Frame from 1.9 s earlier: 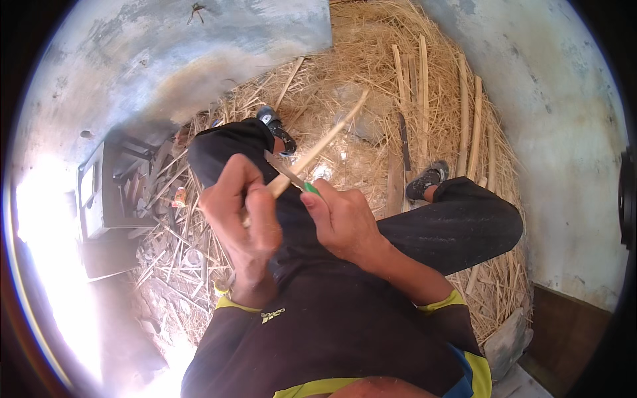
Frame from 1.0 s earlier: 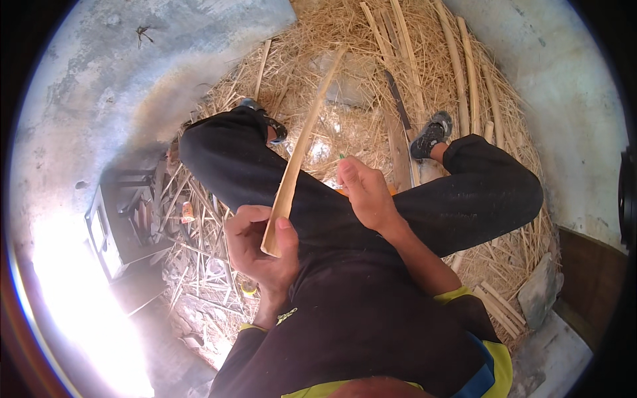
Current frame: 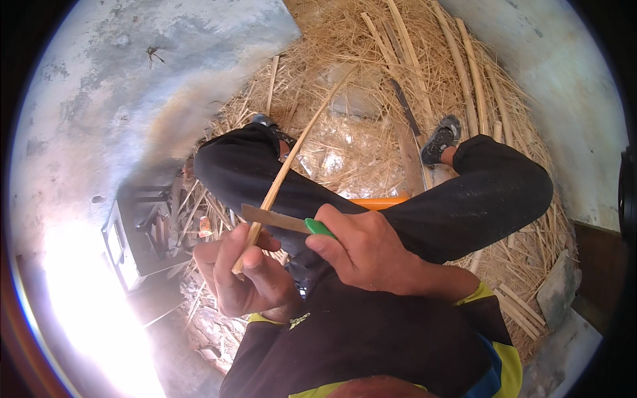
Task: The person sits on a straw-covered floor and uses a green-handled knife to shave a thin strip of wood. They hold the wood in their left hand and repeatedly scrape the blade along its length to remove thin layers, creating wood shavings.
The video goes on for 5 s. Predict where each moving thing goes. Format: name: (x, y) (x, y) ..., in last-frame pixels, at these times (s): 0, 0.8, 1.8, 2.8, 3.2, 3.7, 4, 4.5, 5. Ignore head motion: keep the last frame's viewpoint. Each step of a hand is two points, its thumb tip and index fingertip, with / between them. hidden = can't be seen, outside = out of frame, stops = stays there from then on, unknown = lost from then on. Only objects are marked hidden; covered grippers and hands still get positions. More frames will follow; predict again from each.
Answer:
thin strip of wood: (287, 165) (252, 156) (257, 152) (266, 147) (272, 153) (264, 144) (270, 142) (277, 135) (284, 135)
green-handled knife: (306, 227) (263, 212) (261, 198) (276, 174) (268, 196) (287, 158) (286, 157) (326, 129) (298, 153)
left hand: (244, 260)/(233, 219) (207, 234)/(203, 217) (200, 232)/(199, 209) (201, 243)/(205, 212) (214, 247)/(214, 217) (196, 245)/(201, 213) (196, 246)/(202, 213) (200, 247)/(205, 212) (205, 245)/(213, 207)
right hand: (307, 241)/(329, 231) (264, 229)/(290, 219) (265, 211)/(288, 204) (280, 197)/(307, 189) (270, 215)/(294, 206) (288, 173)/(306, 168) (291, 171)/(315, 171) (321, 141)/(340, 148) (301, 167)/(322, 167)

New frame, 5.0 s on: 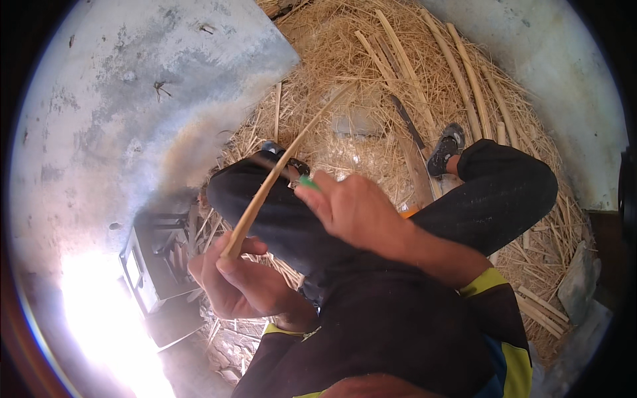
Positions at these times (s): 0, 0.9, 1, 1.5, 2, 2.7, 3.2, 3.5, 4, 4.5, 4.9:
thin strip of wood: (280, 166) (278, 164) (276, 165) (279, 193) (266, 198) (258, 189) (265, 196) (269, 189) (271, 189) (275, 179) (279, 179)
green-handled knife: (300, 179) (292, 202) (291, 205) (295, 211) (280, 241) (298, 186) (285, 229) (297, 186) (289, 211) (325, 161) (348, 148)
left hand: (215, 265)/(222, 233) (210, 259)/(217, 227) (211, 254)/(217, 224) (206, 309)/(206, 271) (199, 295)/(204, 253) (197, 287)/(204, 246) (206, 288)/(212, 250) (231, 307)/(207, 264) (229, 290)/(219, 254) (202, 287)/(205, 254) (208, 295)/(208, 259)
right hand: (302, 192)/(324, 191) (329, 153)/(343, 169) (301, 217)/(324, 217) (298, 230)/(324, 223) (286, 249)/(312, 239) (296, 206)/(322, 196) (294, 247)/(311, 236) (302, 198)/(325, 202) (297, 216)/(319, 215) (320, 168)/(338, 169) (341, 149)/(356, 160)

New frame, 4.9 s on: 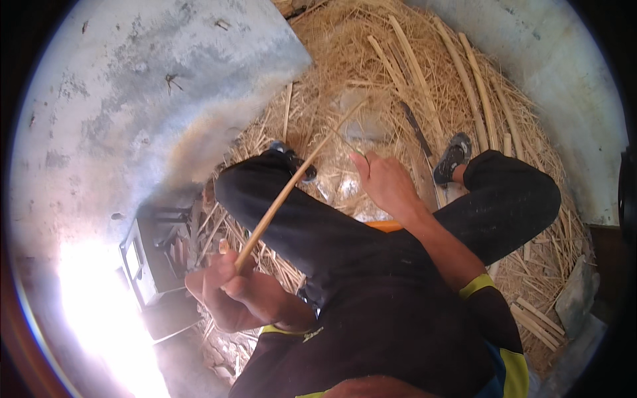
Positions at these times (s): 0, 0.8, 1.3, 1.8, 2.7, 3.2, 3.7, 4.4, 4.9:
thin strip of wood: (296, 178) (286, 206) (274, 195) (283, 191) (281, 184) (277, 190) (283, 204) (280, 203) (286, 200)
green-handled knife: (359, 152) (300, 228) (333, 173) (296, 199) (324, 149) (310, 176) (289, 218) (312, 188) (328, 178)
left hand: (219, 291)/(219, 254) (253, 293)/(238, 256) (221, 270)/(225, 242) (224, 282)/(225, 247) (208, 278)/(213, 243) (188, 297)/(190, 262) (202, 294)/(219, 263) (199, 288)/(212, 260) (209, 287)/(208, 261)
right hand: (353, 152)/(366, 165) (303, 243)/(327, 235) (333, 184)/(354, 190) (298, 211)/(317, 202) (322, 157)/(342, 162) (337, 170)/(345, 174) (290, 232)/(311, 225) (315, 201)/(337, 199) (332, 189)/(346, 189)

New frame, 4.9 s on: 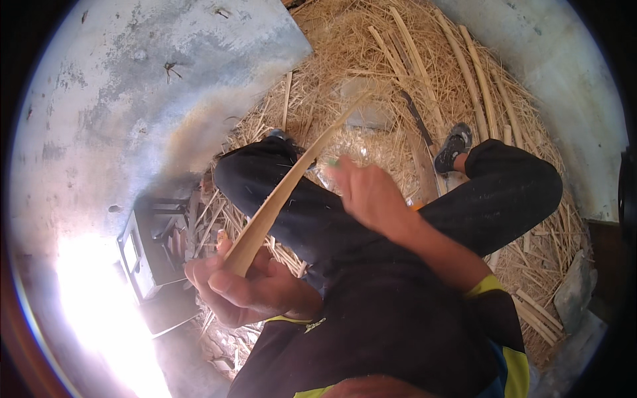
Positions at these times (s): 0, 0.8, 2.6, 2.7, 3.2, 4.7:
thin strip of wood: (293, 177) (289, 177) (265, 179) (264, 183) (261, 188) (255, 196)
green-handled knife: (330, 161) (340, 151) (285, 216) (281, 222) (265, 251) (320, 198)
left hand: (210, 270)/(208, 244) (206, 275)/(206, 249) (197, 260)/(204, 230) (196, 262)/(203, 231) (199, 266)/(197, 255) (206, 263)/(200, 255)
right hand: (336, 172)/(349, 173) (338, 164)/(353, 166) (293, 239)/(314, 228) (291, 243)/(312, 232) (279, 264)/(302, 251) (330, 210)/(346, 204)

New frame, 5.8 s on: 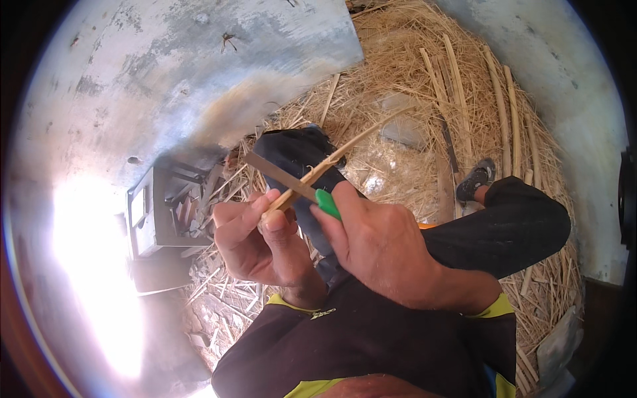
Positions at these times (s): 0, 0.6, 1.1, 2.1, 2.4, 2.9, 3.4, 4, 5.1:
thin strip of wood: (333, 158) (333, 154) (331, 153) (344, 150) (347, 158) (351, 155) (353, 156) (359, 155) (353, 146)
green-handled knife: (317, 196) (330, 178) (368, 156) (360, 176) (328, 194) (376, 159) (367, 158) (361, 177) (421, 160)
left hand: (266, 213)/(251, 198) (248, 216)/(245, 201) (248, 217)/(245, 204) (251, 216)/(245, 203) (258, 219)/(256, 213) (255, 213)/(256, 218) (248, 216)/(254, 217) (257, 226)/(258, 214) (255, 220)/(251, 205)
right hand: (327, 210)/(350, 205) (335, 192)/(355, 192) (359, 172)/(375, 173) (365, 185)/(378, 183) (336, 210)/(356, 206) (369, 178)/(383, 181) (377, 164)/(387, 168) (363, 188)/(379, 188) (409, 159)/(415, 163)

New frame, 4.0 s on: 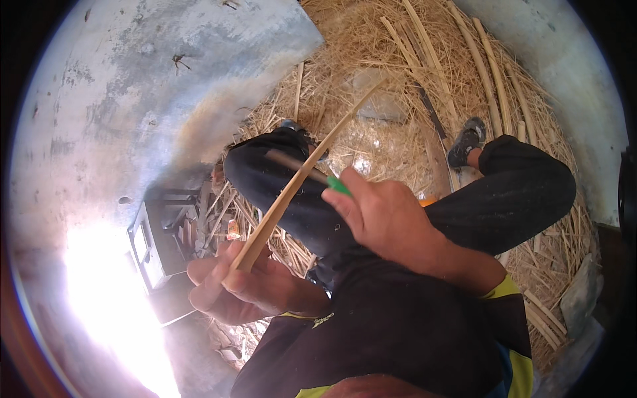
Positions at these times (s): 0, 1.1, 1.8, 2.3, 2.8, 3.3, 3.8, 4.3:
thin strip of wood: (306, 169) (296, 161) (289, 179) (282, 174) (297, 170) (294, 168) (289, 181) (290, 168)
green-handled knife: (327, 180) (400, 137) (322, 191) (320, 173) (363, 149) (403, 121) (337, 172) (355, 147)
left hand: (212, 276)/(217, 258) (211, 269)/(211, 248) (232, 283)/(225, 249) (224, 279)/(220, 246) (233, 282)/(223, 248) (220, 279)/(225, 256) (234, 282)/(232, 260) (208, 267)/(219, 251)
right hand: (331, 193)/(351, 187) (387, 140)/(395, 141) (328, 199)/(344, 189) (335, 176)/(350, 168) (358, 161)/(370, 159) (403, 130)/(406, 133) (333, 192)/(351, 184) (349, 165)/(363, 160)

